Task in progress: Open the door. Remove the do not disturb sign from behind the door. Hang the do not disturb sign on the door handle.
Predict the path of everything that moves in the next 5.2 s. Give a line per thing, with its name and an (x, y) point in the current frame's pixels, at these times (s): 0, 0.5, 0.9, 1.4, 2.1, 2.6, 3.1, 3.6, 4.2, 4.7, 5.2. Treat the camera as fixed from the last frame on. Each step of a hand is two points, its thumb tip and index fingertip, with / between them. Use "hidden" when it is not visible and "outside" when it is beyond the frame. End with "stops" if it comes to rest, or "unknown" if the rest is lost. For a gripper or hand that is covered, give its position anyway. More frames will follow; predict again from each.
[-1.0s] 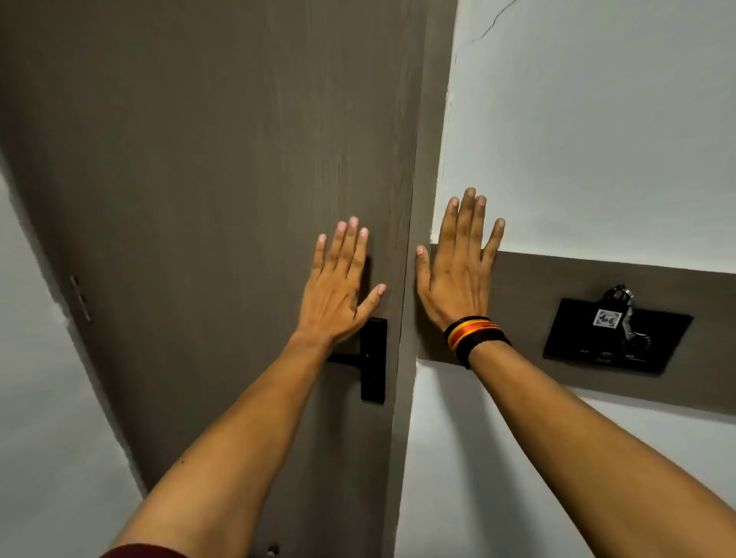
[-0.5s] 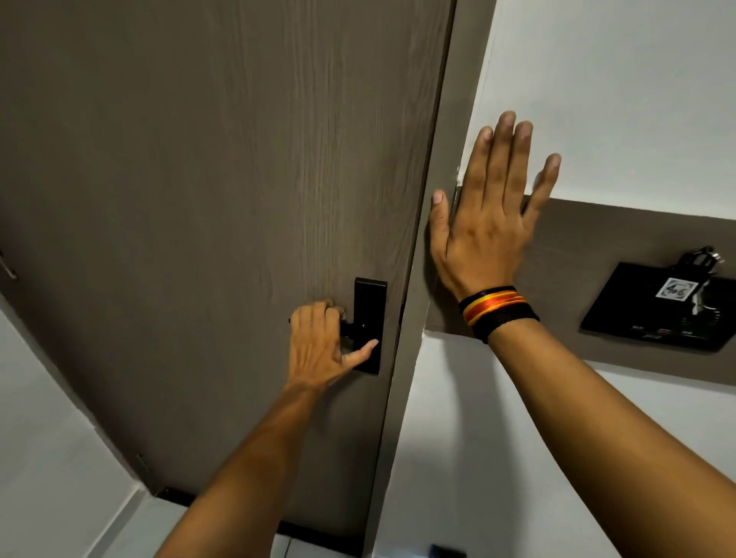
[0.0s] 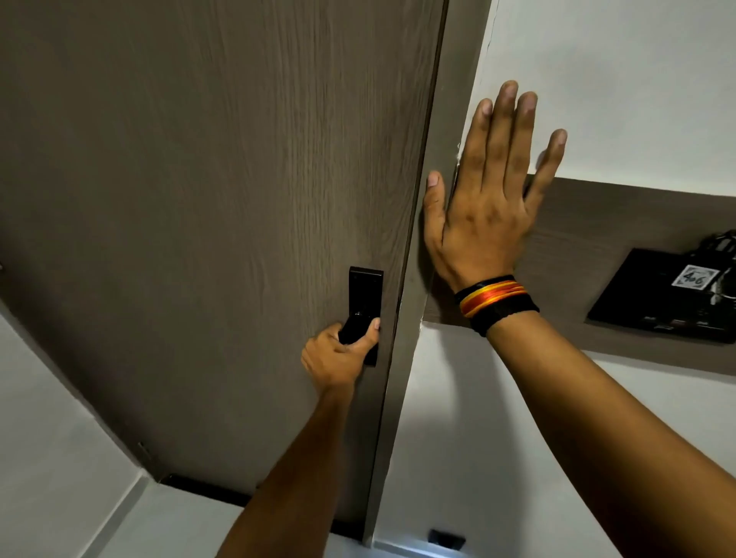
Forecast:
brown wooden door with black lever handle: (230, 230) (200, 254) (161, 278) (39, 342) outside outside outside outside (147, 289) (194, 260) (200, 239)
white do not disturb sign: hidden hidden (360, 442) (256, 548) outside outside outside (252, 402) (399, 293) (500, 276) (506, 266)
left hand: (376, 321)/(355, 348) (361, 360)/(333, 396) (305, 437)/(267, 444) outside outside outside outside outside (288, 459)/(246, 488) (360, 354)/(315, 391) (375, 323)/(336, 361)
right hand: (440, 164)/(498, 103) (435, 306)/(445, 255) (378, 451)/(376, 412) outside outside outside (171, 544)/(132, 501) (243, 376)/(253, 397) (372, 263)/(391, 287) (474, 242)/(508, 265) (468, 244)/(503, 259)

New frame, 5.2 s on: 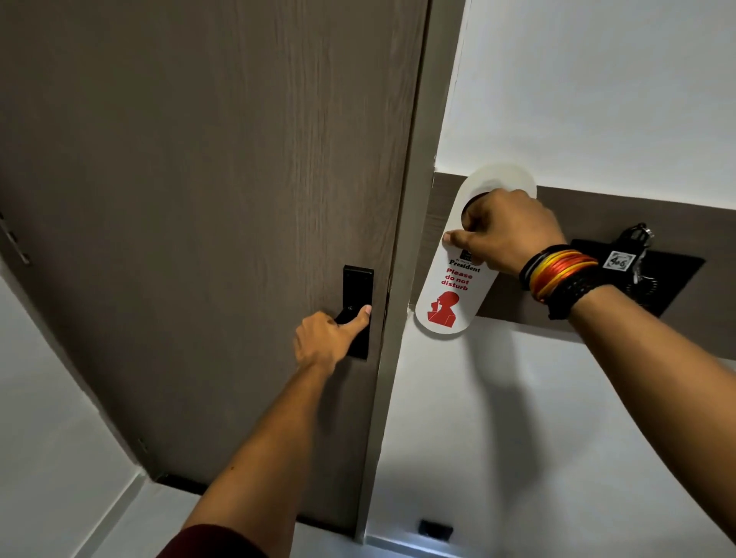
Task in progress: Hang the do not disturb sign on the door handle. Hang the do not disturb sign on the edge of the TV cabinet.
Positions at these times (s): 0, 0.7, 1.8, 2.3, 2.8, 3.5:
white do not disturb sign: (471, 251) (466, 253) (513, 287) outside outside outside
left hand: (368, 307)/(334, 341) (373, 307)/(328, 327) (477, 302)/(481, 308) (731, 460)/(728, 458) outside outside
right hand: (442, 234)/(469, 246) (438, 233)/(468, 246) (570, 317)/(565, 310) outside outside outside

